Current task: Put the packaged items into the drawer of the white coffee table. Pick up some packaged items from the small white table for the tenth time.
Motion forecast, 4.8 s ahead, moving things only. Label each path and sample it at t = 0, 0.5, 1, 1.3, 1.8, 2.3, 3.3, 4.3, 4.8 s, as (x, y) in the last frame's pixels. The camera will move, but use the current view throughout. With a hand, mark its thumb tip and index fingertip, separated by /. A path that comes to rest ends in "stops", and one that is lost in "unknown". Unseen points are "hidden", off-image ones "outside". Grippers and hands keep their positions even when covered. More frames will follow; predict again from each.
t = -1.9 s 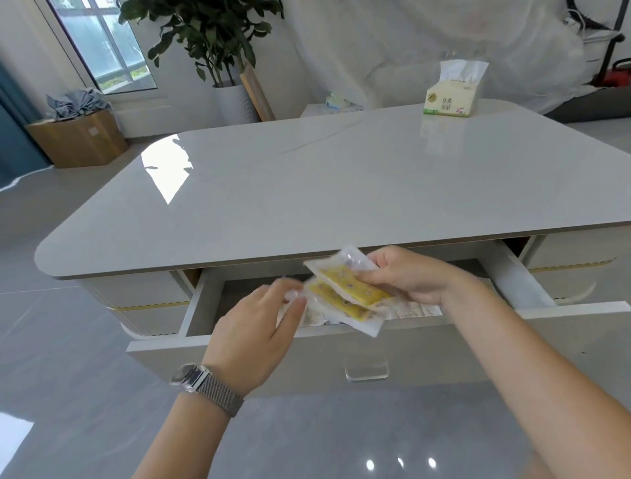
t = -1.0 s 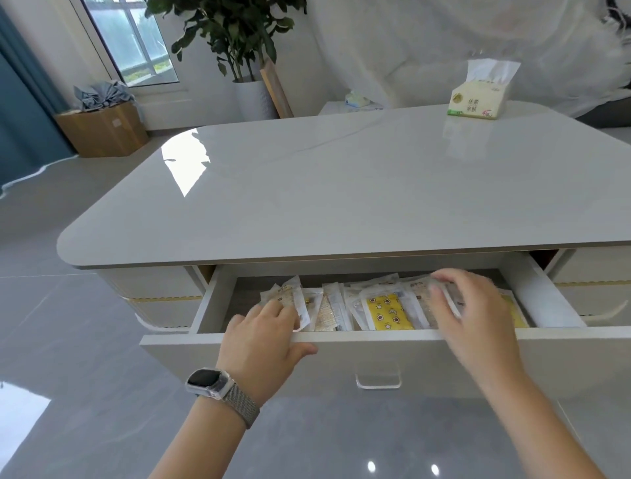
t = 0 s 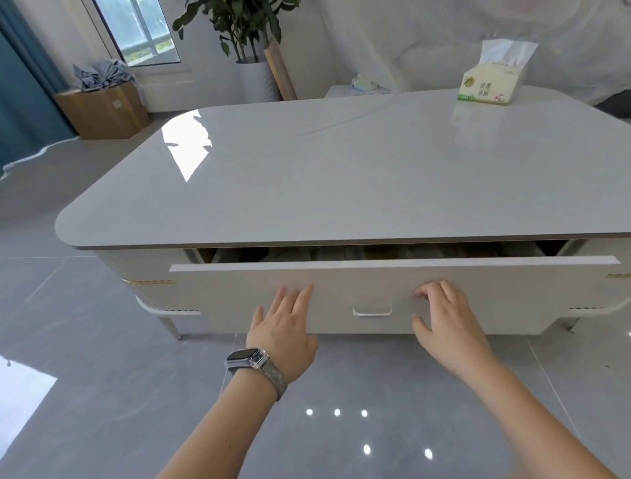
white coffee table drawer: (373, 294) (369, 276) (252, 252) (252, 252) (252, 252) hidden hidden hidden hidden
left hand: (315, 327)/(308, 278) (326, 310)/(320, 289) (222, 188)/(227, 178) outside unknown
right hand: (418, 318)/(417, 298) (408, 284)/(408, 270) (350, 188)/(347, 184) outside unknown

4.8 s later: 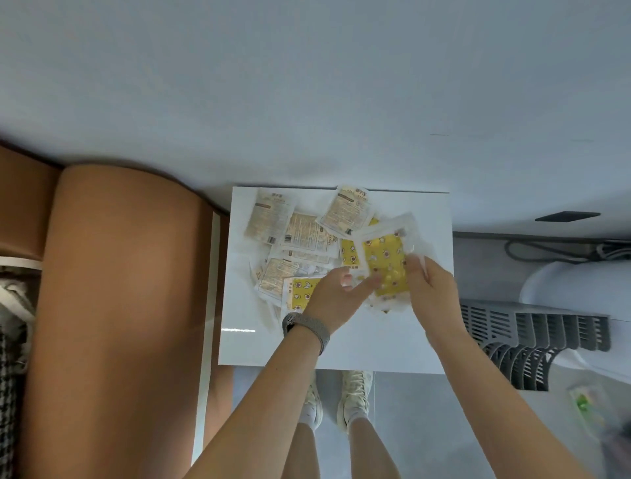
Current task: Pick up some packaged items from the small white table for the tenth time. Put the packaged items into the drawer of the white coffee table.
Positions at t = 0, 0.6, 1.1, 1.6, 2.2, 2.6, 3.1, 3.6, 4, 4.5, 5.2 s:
fanned bunch of yellow packets: (386, 262) (292, 293) (307, 298) (263, 307) (243, 304) (233, 310) (232, 322) (220, 323) (53, 416) hidden hidden
stack of yellow packets: (350, 252) (350, 252) (350, 252) (355, 248) (359, 252) (303, 291) (307, 309) (321, 321) (294, 453) hidden hidden
left hand: (378, 273)/(362, 270) (297, 283)/(263, 251) (308, 275)/(317, 275) (264, 287)/(265, 285) (242, 284)/(243, 277) (232, 292)/(231, 286) (232, 303)/(232, 297) (219, 306)/(220, 301) (32, 437)/(35, 398) unknown
right hand: (411, 256)/(396, 274) (354, 255)/(382, 219) (381, 255)/(381, 269) (339, 250)/(368, 225) (361, 264)/(369, 264) (320, 311)/(297, 279) (306, 323)/(310, 275) (309, 319)/(325, 317) (243, 419)/(279, 333) unknown

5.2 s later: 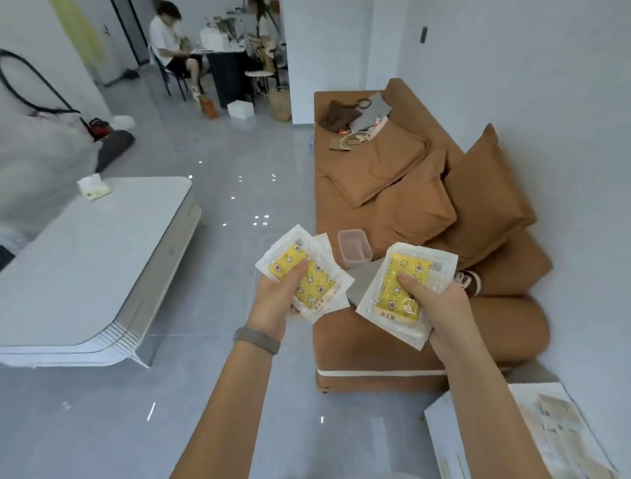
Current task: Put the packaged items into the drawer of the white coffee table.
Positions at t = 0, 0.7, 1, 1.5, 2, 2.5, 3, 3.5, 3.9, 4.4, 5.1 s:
white coffee table drawer: (163, 272) (163, 272) (163, 272) (163, 272) (163, 272) (163, 272) (163, 272) (163, 272) (163, 272) (173, 238) (189, 246)
fanned bunch of yellow packets: (305, 276) (143, 231) (151, 172) (117, 151) (104, 153) (146, 190) (157, 236) (161, 253) (162, 251) (159, 247) (171, 246)
stack of yellow packets: (405, 291) (247, 225) (228, 170) (175, 143) (151, 136) (168, 168) (170, 220) (174, 253) (174, 253) (187, 251) (178, 225)
left hand: (307, 261)/(307, 254) (147, 222)/(147, 219) (151, 165)/(153, 164) (117, 149)/(117, 147) (102, 153)/(103, 152) (142, 192)/(141, 191) (154, 236)/(152, 236) (158, 251)/(158, 255) (163, 250)/(160, 255) (157, 246)/(154, 249) (167, 243)/(167, 246)
right hand: (399, 275)/(405, 266) (231, 212)/(239, 205) (214, 157)/(219, 154) (164, 134)/(167, 132) (141, 131)/(143, 131) (160, 166)/(159, 167) (165, 219)/(163, 220) (171, 254)/(171, 254) (170, 255)/(169, 254) (186, 254)/(185, 249) (180, 221)/(174, 226)

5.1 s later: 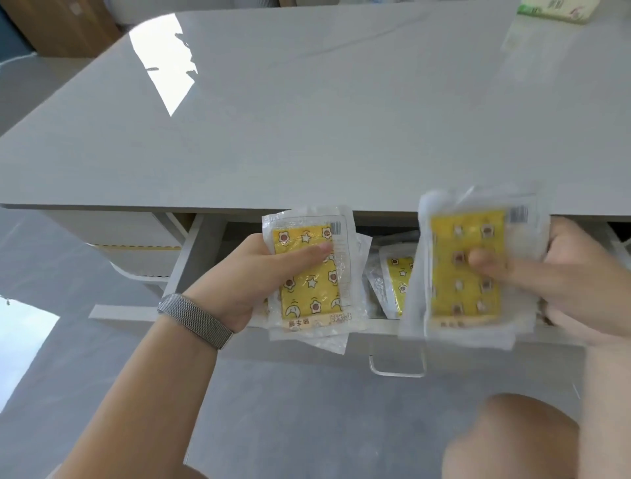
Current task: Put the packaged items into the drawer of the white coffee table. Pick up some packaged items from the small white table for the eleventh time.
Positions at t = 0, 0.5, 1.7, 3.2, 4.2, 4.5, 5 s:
white coffee table drawer: (396, 341) (396, 341) (396, 341) (385, 255) (369, 235) (369, 235) hidden
fanned bunch of yellow packets: (311, 278) (314, 279) (337, 280) hidden hidden hidden hidden
stack of yellow packets: (471, 269) (417, 283) (398, 268) hidden hidden hidden hidden
left hand: (328, 252)/(336, 252) (332, 252)/(339, 252) (323, 340)/(312, 289) (319, 231)/(273, 215) (262, 216)/(263, 184) outside/(46, 113) unknown
right hand: (508, 287)/(454, 246) (424, 270)/(447, 249) (342, 332)/(344, 201) (379, 232)/(389, 200) (372, 234)/(382, 201) (294, 105)/(299, 103) unknown

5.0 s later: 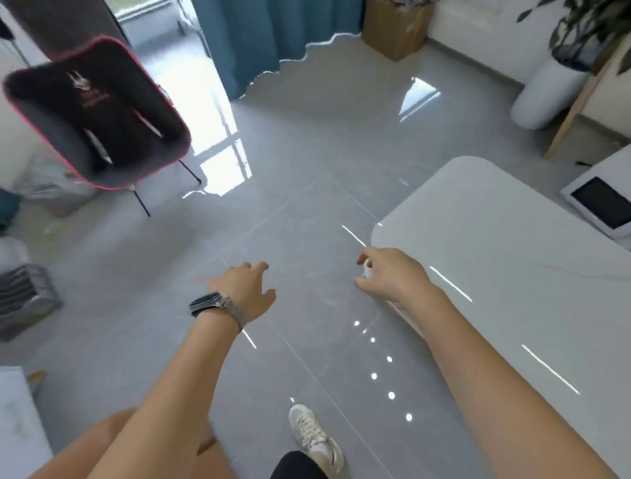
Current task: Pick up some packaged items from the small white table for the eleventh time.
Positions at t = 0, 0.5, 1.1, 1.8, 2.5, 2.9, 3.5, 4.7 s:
left hand: (276, 283)/(269, 258) (27, 292)/(14, 265) outside outside outside outside outside outside
right hand: (357, 276)/(358, 258) (98, 236)/(88, 206) outside outside outside outside outside outside

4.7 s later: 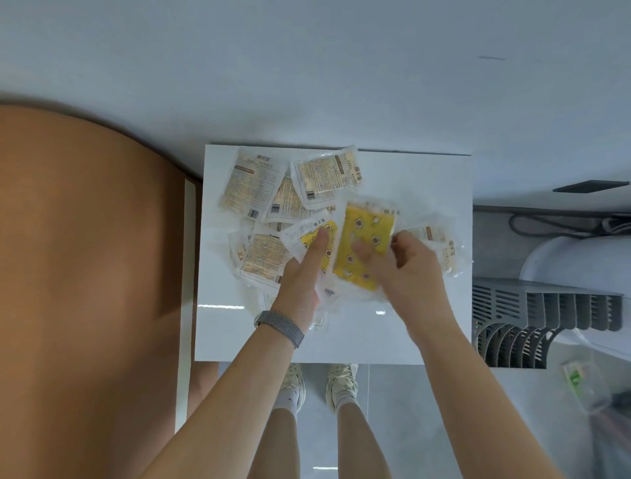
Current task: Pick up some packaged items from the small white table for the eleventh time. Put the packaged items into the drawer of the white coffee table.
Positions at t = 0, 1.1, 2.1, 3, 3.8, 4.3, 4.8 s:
stack of yellow packets: (320, 245) (288, 267) (247, 257) (266, 251) hidden hidden hidden
bunch of yellow and white packets: (328, 176) (328, 176) (332, 187) (394, 215) hidden hidden hidden
left hand: (331, 223)/(333, 236) (303, 265)/(300, 254) (258, 253)/(258, 239) (277, 247)/(275, 236) unknown
right hand: (353, 242)/(364, 249) (387, 282)/(393, 259) (326, 201)/(343, 168) (371, 203)/(392, 182) unknown

